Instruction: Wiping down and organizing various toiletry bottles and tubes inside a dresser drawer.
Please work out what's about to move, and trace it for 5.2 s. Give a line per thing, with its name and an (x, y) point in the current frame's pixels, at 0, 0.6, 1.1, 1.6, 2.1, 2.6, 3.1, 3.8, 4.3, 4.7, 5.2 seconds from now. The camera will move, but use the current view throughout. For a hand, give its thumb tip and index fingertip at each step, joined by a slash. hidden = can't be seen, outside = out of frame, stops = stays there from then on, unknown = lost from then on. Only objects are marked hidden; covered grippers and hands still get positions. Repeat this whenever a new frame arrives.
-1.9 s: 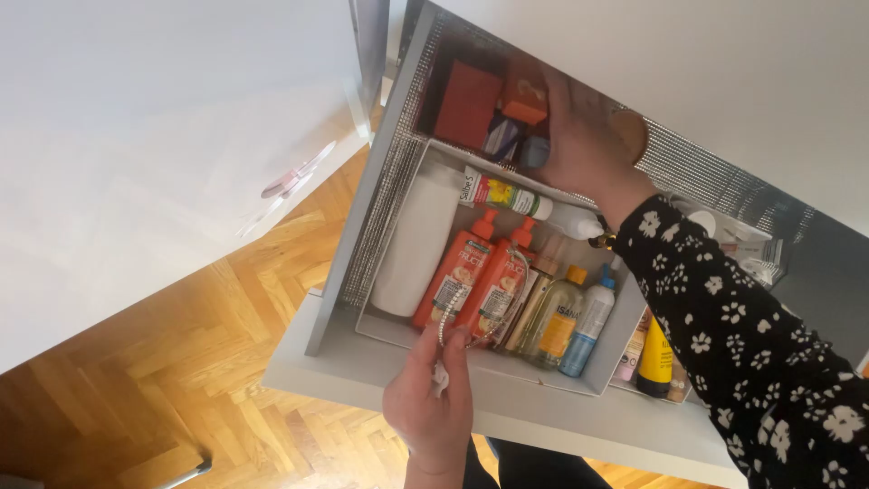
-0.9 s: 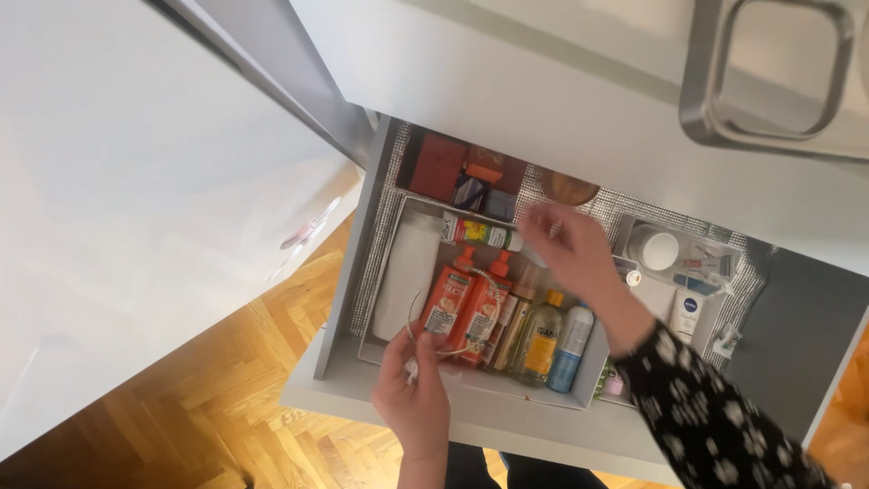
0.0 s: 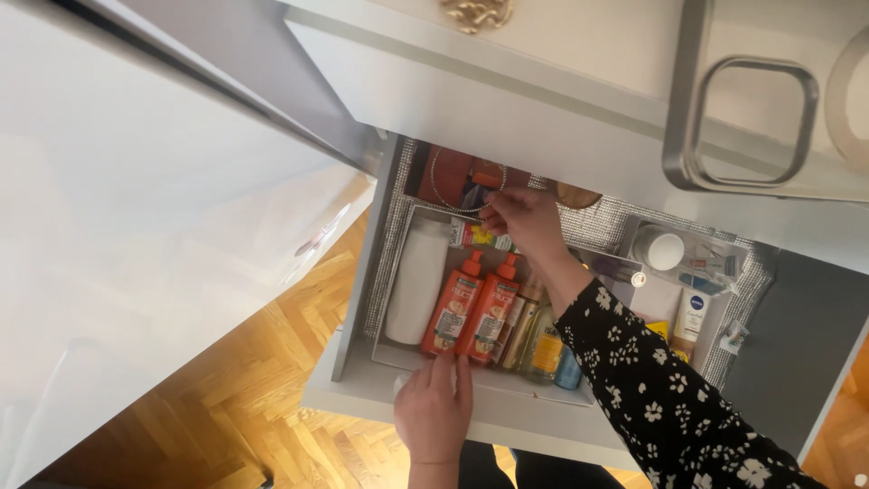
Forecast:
round jar with wooden lid: (578, 194) (578, 194) (585, 203) (551, 205) stops
white wet wipe: (401, 387) (399, 386) (400, 384) (406, 382) (533, 411) (654, 439) (600, 448) (725, 473) (693, 428) (737, 429) (817, 430)
left hand: (461, 356)/(449, 352) (457, 357)/(448, 366) (458, 353)/(448, 366) (464, 350)/(456, 367) (486, 351)/(470, 358) (674, 463)/(663, 428) (545, 401)/(541, 390) (645, 408)/(640, 399) (682, 416)/(662, 397) (680, 411)/(656, 397) (686, 408)/(661, 397)
right hand: (494, 195)/(487, 202) (509, 211)/(504, 210) (554, 198)/(569, 187) (575, 231)/(603, 201) (627, 428)/(624, 400) (670, 454)/(652, 438) (608, 441)/(600, 411) (737, 468)/(724, 452) (702, 429)/(690, 422) (697, 399)/(690, 397) (746, 353)/(748, 333)

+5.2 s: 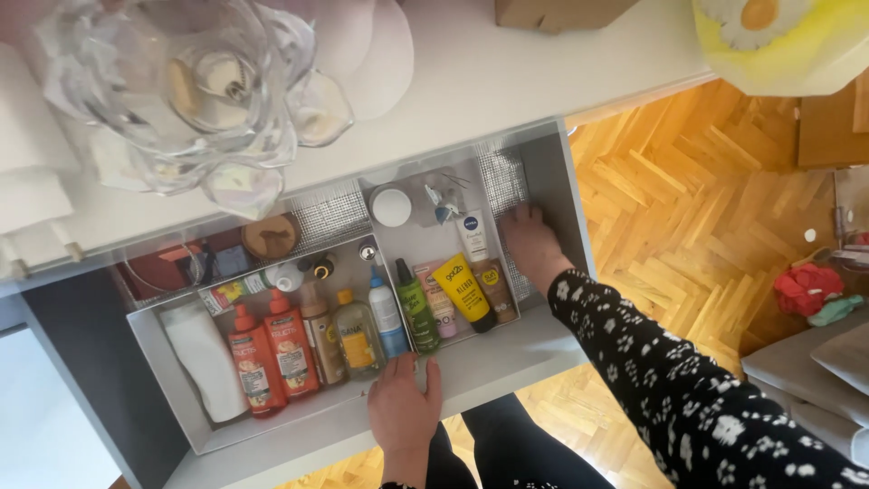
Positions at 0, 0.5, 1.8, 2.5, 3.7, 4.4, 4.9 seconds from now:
white wet wipe: (535, 305) (540, 284) (522, 213) (481, 291) hidden hidden (544, 332)
green Nature Box spray bottle: (417, 308) (417, 308) (417, 308) (417, 308) (417, 308) (414, 274) (463, 319)
yellow got2b tube: (464, 292) (464, 292) (464, 292) (464, 292) (464, 292) (448, 274) (502, 304)
white Nivea tube: (474, 236) (474, 236) (474, 236) (474, 236) (474, 236) (455, 242) (509, 265)
brown SPF 50 tube: (496, 289) (496, 289) (496, 289) hidden hidden hidden (478, 276)
left hand: (431, 360)/(416, 360) (429, 351)/(412, 343) (201, 408)/(215, 375) (380, 365)/(349, 336) (448, 337)/(407, 299) (450, 297)/(403, 260) (450, 301)/(453, 288)
right hand: (520, 239)/(512, 220) (528, 284)/(548, 277) (550, 210)/(560, 161) (478, 301)/(471, 271) (456, 271)/(470, 235) (442, 290)/(470, 236) (501, 290)/(504, 284)

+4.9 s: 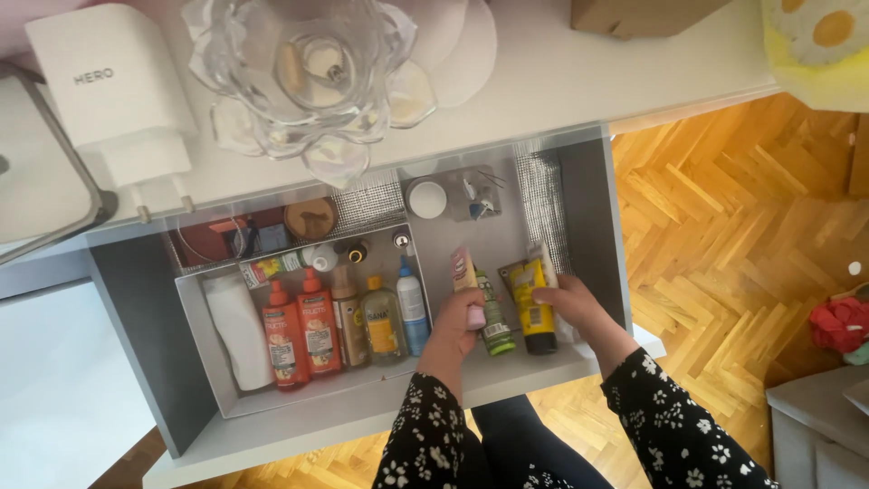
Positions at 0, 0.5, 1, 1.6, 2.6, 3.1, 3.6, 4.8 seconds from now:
white wet wipe: (576, 340) (571, 340) (605, 339) hidden (610, 275) (474, 242) hidden (455, 280)
green Nature Box spray bottle: (494, 318) (495, 320) (534, 320) (582, 288) (543, 241) stops
yellow got2b tube: (532, 307) (524, 309) (570, 312) (598, 277) (566, 272) stops
pink sunscreen tube: (467, 288) (480, 291) (513, 290) (560, 227) (548, 203) (531, 197) stops
white Nivea tube: (546, 268) (526, 260) (582, 253) (592, 238) (539, 162) stops
left hand: (483, 298)/(486, 286) (491, 301)/(493, 296) (524, 307)/(534, 283) (576, 252)/(553, 226) (552, 261)/(537, 225) (484, 350)/(468, 327) (493, 357)/(464, 340) (488, 356)/(463, 350)
right hand: (535, 293)/(537, 287) (532, 295)/(526, 296) (586, 307)/(567, 293) (592, 282)/(616, 253) (618, 285)/(622, 268) (491, 278)/(483, 240) (463, 270)/(474, 229) (480, 320)/(453, 286)

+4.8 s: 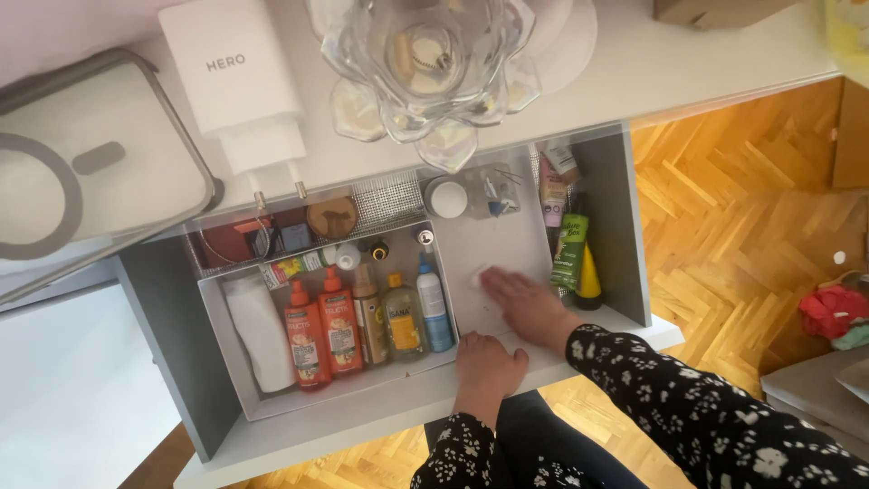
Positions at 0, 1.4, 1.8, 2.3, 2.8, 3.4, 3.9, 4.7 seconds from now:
white wet wipe: (482, 278) (526, 312) (458, 263) (479, 236) (495, 247) (570, 244) hidden hidden
small clear box of nail tools: (494, 192) (494, 192) (494, 192) (494, 192) (494, 192) (502, 220) (489, 285) (494, 261)
left hand: (519, 352)/(490, 347) (522, 356)/(491, 351) (523, 355)/(492, 350) (520, 352)/(490, 352) (489, 242)/(483, 242) (488, 238)/(500, 248) (481, 305)/(491, 307) (487, 284)/(488, 284)
right hand: (508, 317)/(480, 284) (553, 309)/(521, 311) (498, 283)/(460, 273) (505, 280)/(483, 239) (516, 287)/(494, 260) (578, 253)/(575, 233) (499, 216)/(487, 182) (538, 308)/(538, 273)

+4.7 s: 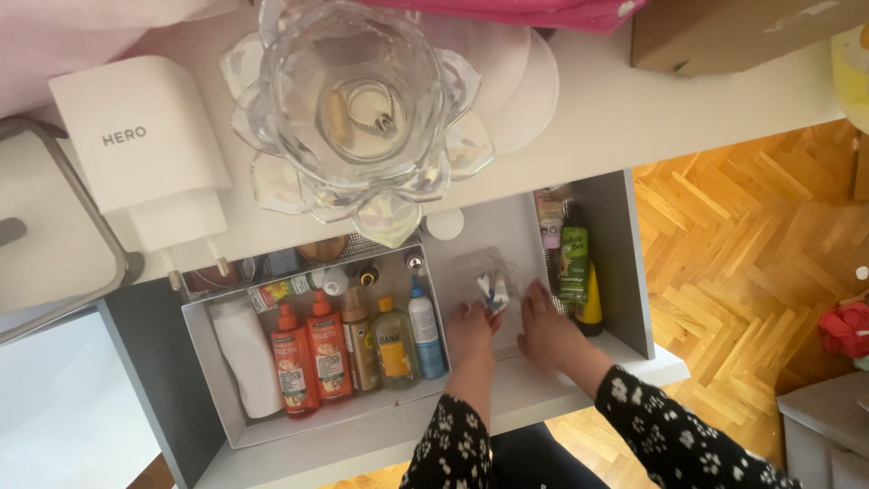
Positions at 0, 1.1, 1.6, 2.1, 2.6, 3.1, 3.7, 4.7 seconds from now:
white wet wipe: hidden (470, 269) (484, 285) (484, 272) (528, 311) (537, 360) (545, 365) (521, 392)
small clear box of nail tools: (482, 283) (494, 212) stops
glass jar with white lid: (444, 223) hidden (466, 230) (472, 257) (505, 338) (522, 360) (527, 372) (516, 402)
left hand: (477, 304)/(479, 303) (435, 224)/(432, 195) (451, 232)/(450, 217) (469, 279)/(457, 250) (519, 355)/(490, 304) (537, 368)/(511, 333) (546, 399)/(517, 340) (541, 413)/(514, 361)
right hand: (529, 330)/(530, 293) (491, 320)/(482, 273) (493, 287)/(486, 279) (483, 287)/(482, 253) (519, 318)/(518, 320) (516, 375)/(506, 340) (529, 376)/(507, 354) (497, 410)/(494, 379)

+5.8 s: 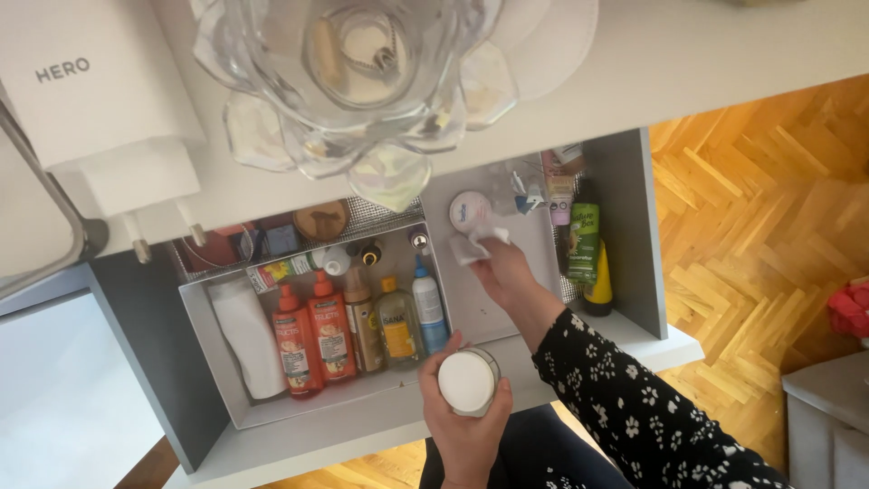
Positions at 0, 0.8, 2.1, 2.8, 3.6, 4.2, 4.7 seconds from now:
white wet wipe: (477, 244) (534, 286) (697, 316) (660, 482) hidden hidden hidden
green Nature Box spray bottle: (582, 236) (582, 236) (619, 319) outside hidden hidden hidden
glass jar with white lid: (467, 380) hidden (481, 208) stops
left hand: (503, 382)/(450, 353) (492, 225)/(476, 211) (605, 324)/(609, 306) outside unknown
right hand: (483, 236)/(474, 229) (528, 286)/(526, 272) (697, 341)/(733, 283) (735, 441)/(688, 448) unknown

